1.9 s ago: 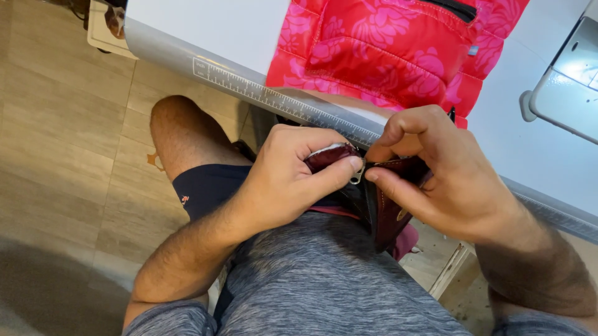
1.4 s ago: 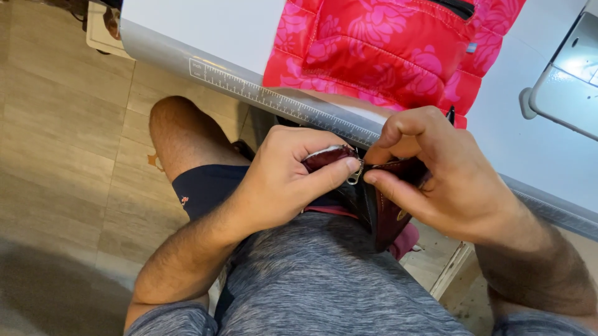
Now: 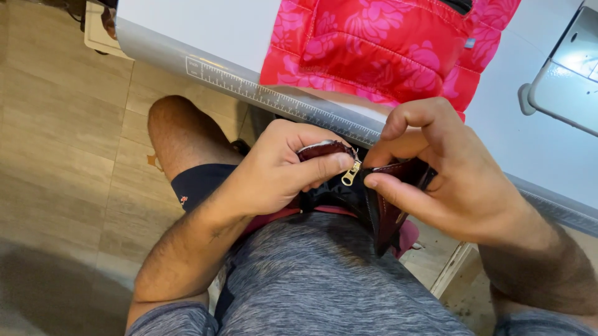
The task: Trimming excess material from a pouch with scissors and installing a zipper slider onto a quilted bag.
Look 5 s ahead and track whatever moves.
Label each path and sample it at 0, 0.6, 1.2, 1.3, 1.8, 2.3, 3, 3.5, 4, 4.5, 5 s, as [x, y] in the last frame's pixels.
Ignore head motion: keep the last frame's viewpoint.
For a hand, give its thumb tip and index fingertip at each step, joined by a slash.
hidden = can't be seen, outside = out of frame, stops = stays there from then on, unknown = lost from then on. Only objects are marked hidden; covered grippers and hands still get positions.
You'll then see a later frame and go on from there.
maroon quilted pocket flap with round logo: [391, 213] [390, 215] [371, 204] [367, 203] [370, 204] [368, 198] [368, 195] [376, 186] [360, 197] [364, 184] [367, 172]
maroon quilted arch-shaped bag panel: [325, 150] [325, 159] [327, 157] [325, 156] [324, 159] [322, 155] [323, 148] [331, 132] [337, 132] [340, 135] [306, 124]
metal zipper slider: [352, 172] [354, 175] [355, 167] [354, 162] [353, 164] [353, 158] [357, 148] [361, 154] [358, 171] [371, 173] hidden
left hand: [354, 160]/[342, 180] [356, 165]/[342, 180] [356, 160]/[356, 157] [356, 159]/[356, 154] [354, 161]/[351, 163] [349, 154]/[352, 146] [350, 153]/[361, 123] [352, 138]/[373, 71] [349, 140]/[381, 65] [389, 195]/[372, 145] [363, 174]/[399, 134]
right hand: [369, 184]/[394, 135] [368, 182]/[387, 136] [367, 167]/[365, 163] [366, 164]/[364, 161] [366, 162]/[365, 161] [366, 153]/[361, 152] [371, 143]/[370, 142] [370, 164]/[360, 138] [368, 174]/[346, 162] [371, 168]/[363, 157] [377, 158]/[371, 149]

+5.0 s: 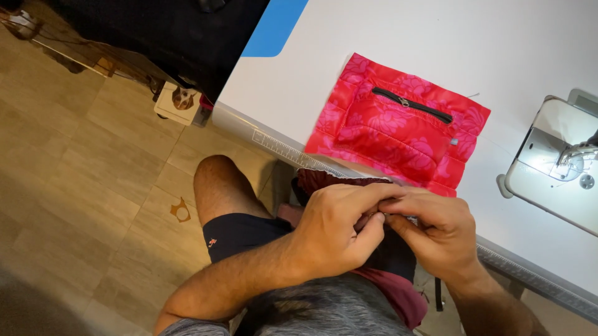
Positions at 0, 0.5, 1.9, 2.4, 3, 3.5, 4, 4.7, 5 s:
maroon quilted pocket flap with round logo: [380, 221] [383, 213] [368, 209] [367, 213] [354, 195] [391, 177] [368, 242] [383, 148] [395, 137]
maroon quilted arch-shaped bag panel: [336, 181] [369, 169] [382, 148] [379, 154] [391, 168] [443, 114] [404, 185] [396, 69] [417, 54]
left hand: [377, 219]/[404, 192] [364, 203]/[388, 177] [352, 179]/[362, 168] [354, 190]/[361, 181] [324, 152]/[328, 147] [276, 142]/[286, 139] [373, 204]/[380, 157] [324, 115]/[330, 112] [328, 129]/[330, 102]
right hand: [387, 214]/[383, 206] [408, 212]/[417, 196] [403, 190]/[428, 178] [382, 206]/[392, 197] [399, 198]/[400, 173] [469, 166]/[452, 129] [408, 214]/[379, 188] [445, 168]/[470, 120] [448, 151]/[494, 111]

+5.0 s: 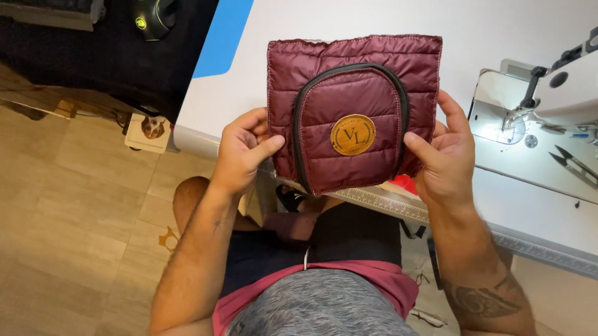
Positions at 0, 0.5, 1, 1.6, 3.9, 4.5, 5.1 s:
maroon quilted pocket flap with round logo: [351, 131] [362, 116] [373, 105] [365, 100] hidden hidden [349, 98]
maroon quilted arch-shaped bag panel: [355, 51] [374, 35] [378, 18] [381, 18] [362, 46] [339, 37] [323, 48]
left hand: [286, 134]/[285, 109] [295, 119]/[290, 92] [311, 146]/[311, 116] [302, 129]/[298, 93] [285, 102]/[291, 95] [297, 107]/[299, 109] [313, 134]/[307, 132]
right hand: [403, 136]/[436, 92] [421, 120]/[446, 83] [431, 107]/[448, 70] [438, 112]/[457, 72] unknown

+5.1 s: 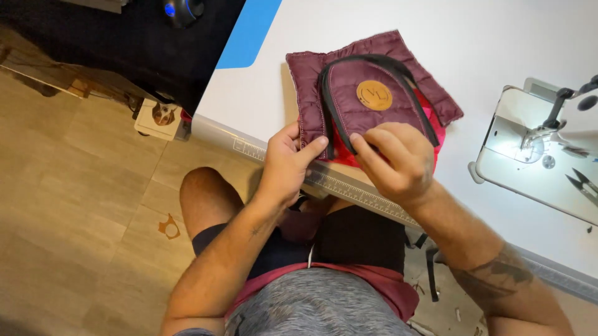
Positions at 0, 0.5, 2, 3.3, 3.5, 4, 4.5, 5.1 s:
maroon quilted pocket flap with round logo: [374, 101] [371, 97] [360, 113] [359, 146] [357, 144] [357, 123] [350, 153] [351, 147]
maroon quilted arch-shaped bag panel: [350, 49] [338, 49] [291, 105] [348, 179] [341, 176] [333, 177] [343, 187] [348, 182]
left hand: [331, 134]/[325, 132] [333, 144]/[325, 138] [362, 174]/[342, 168] [411, 159]/[457, 122] [399, 160]/[459, 120] [397, 158]/[425, 148] [398, 159]/[405, 160] [414, 141]/[432, 152]
right hand: [357, 141]/[355, 141] [354, 144]/[352, 148] [365, 179]/[364, 184] [416, 157]/[415, 160] [416, 157]/[417, 163] [483, 116]/[468, 118] [476, 94]/[429, 99] [465, 124]/[461, 101]

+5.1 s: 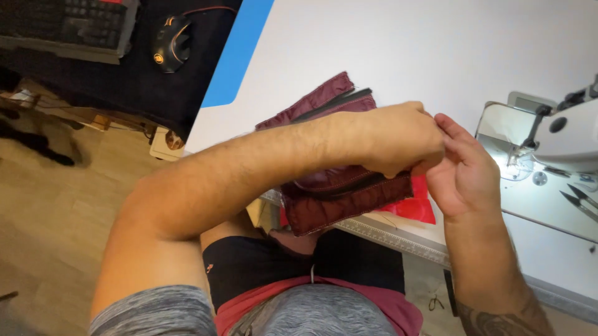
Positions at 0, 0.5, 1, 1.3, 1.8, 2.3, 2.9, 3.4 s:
maroon quilted pocket flap with round logo: [329, 172] [327, 161] [327, 150] [333, 145] [335, 141] [333, 132] stops
maroon quilted arch-shaped bag panel: [322, 209] [273, 132] stops
metal zipper slider: hidden [444, 141] [436, 149] [429, 156] [416, 159] [405, 157] [400, 158] [399, 160]
left hand: [391, 163]/[408, 173] [380, 177]/[404, 166] [379, 177]/[404, 163] [389, 176]/[407, 162] [384, 160]/[402, 150] [389, 153]/[402, 138] [389, 157]/[401, 141] [390, 159]/[399, 140]
right hand: [441, 143]/[437, 120] [449, 138]/[445, 130] [437, 154]/[442, 136] [431, 162]/[437, 145] [413, 165]/[422, 149] [400, 162]/[407, 154] stops

